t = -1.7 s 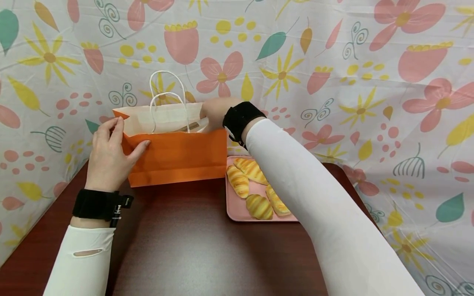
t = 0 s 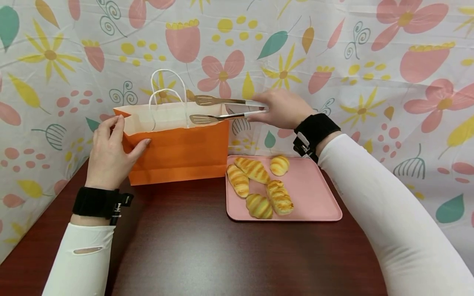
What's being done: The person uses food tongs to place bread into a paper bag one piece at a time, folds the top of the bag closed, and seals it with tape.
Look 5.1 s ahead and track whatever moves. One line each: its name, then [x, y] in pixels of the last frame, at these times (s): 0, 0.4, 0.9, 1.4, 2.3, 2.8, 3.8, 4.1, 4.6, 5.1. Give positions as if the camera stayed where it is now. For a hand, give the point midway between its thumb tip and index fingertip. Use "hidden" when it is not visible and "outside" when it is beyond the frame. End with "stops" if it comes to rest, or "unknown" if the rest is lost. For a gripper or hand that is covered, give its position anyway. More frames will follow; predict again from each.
metal food tongs: [238, 109] [250, 111] [270, 123] [291, 142] [309, 183] [311, 202] [317, 219] [316, 219] [316, 220] [317, 224]
right hand: [257, 114] [268, 118] [288, 131] [307, 150] [326, 193] [331, 212] [332, 231] [332, 229] [332, 231] [333, 235]

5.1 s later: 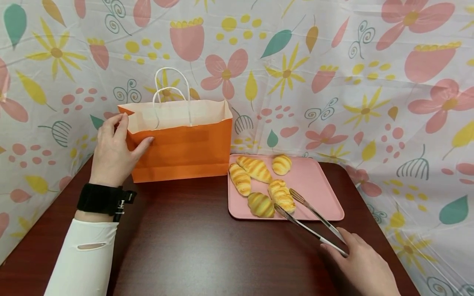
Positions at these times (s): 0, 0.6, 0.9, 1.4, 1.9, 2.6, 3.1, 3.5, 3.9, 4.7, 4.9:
metal food tongs: [318, 224] [312, 221] [308, 218] [308, 217] [308, 216] [309, 216] [312, 210] [314, 203] [315, 192] [318, 169] [317, 163]
oblong twisted golden bread: [281, 196] [281, 196] [281, 194] [281, 194] [282, 193] [283, 192] [285, 186] [288, 179] [288, 169] [290, 146] [289, 140]
right hand: [335, 235] [325, 234] [322, 231] [322, 231] [325, 231] [327, 230] [331, 224] [334, 217] [335, 210] [341, 188] [341, 183]

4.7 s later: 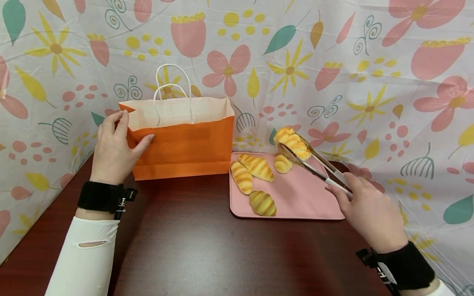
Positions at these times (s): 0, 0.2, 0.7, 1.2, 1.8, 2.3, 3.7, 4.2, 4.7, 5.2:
metal food tongs: [321, 168] [320, 162] [318, 148] [314, 131] [288, 107] [262, 102] [223, 104] [212, 107] [204, 110] [196, 115]
oblong twisted golden bread: [293, 145] [292, 139] [288, 124] [283, 108] [255, 87] [227, 88] [187, 111] [179, 119] [171, 122] [169, 126]
right hand: [344, 187] [345, 182] [344, 170] [339, 146] [315, 123] [291, 115] [243, 102] [230, 106] [220, 108] [210, 114]

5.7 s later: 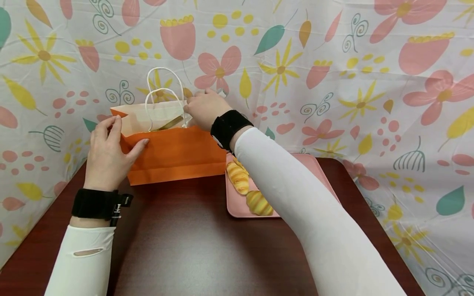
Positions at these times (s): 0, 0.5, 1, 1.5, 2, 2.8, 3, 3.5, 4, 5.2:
metal food tongs: [181, 120] [182, 123] [184, 125] [185, 127] [186, 128] [186, 128] [186, 128] [186, 128] [187, 125] [207, 112]
right hand: [195, 120] [196, 123] [199, 125] [200, 123] [202, 123] [203, 122] [203, 122] [203, 122] [204, 121] [221, 111]

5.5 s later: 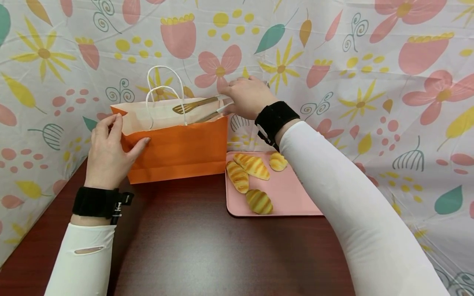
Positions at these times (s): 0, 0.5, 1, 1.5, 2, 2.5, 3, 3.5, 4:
metal food tongs: [215, 108] [227, 106] [238, 101] [248, 100] [263, 99] [279, 101] [291, 105] [299, 120] [301, 138]
right hand: [231, 106] [245, 104] [260, 100] [271, 99] [285, 101] [302, 104] [315, 111] [323, 126] [319, 145]

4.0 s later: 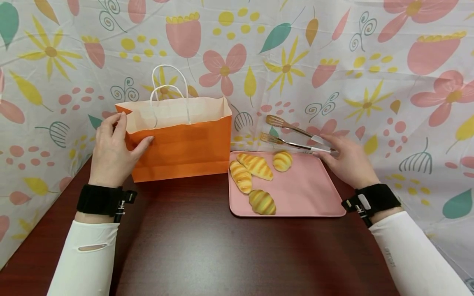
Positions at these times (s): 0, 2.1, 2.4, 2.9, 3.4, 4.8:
metal food tongs: [305, 139] [298, 175] stops
right hand: [324, 145] [315, 180] [313, 181] [310, 183] stops

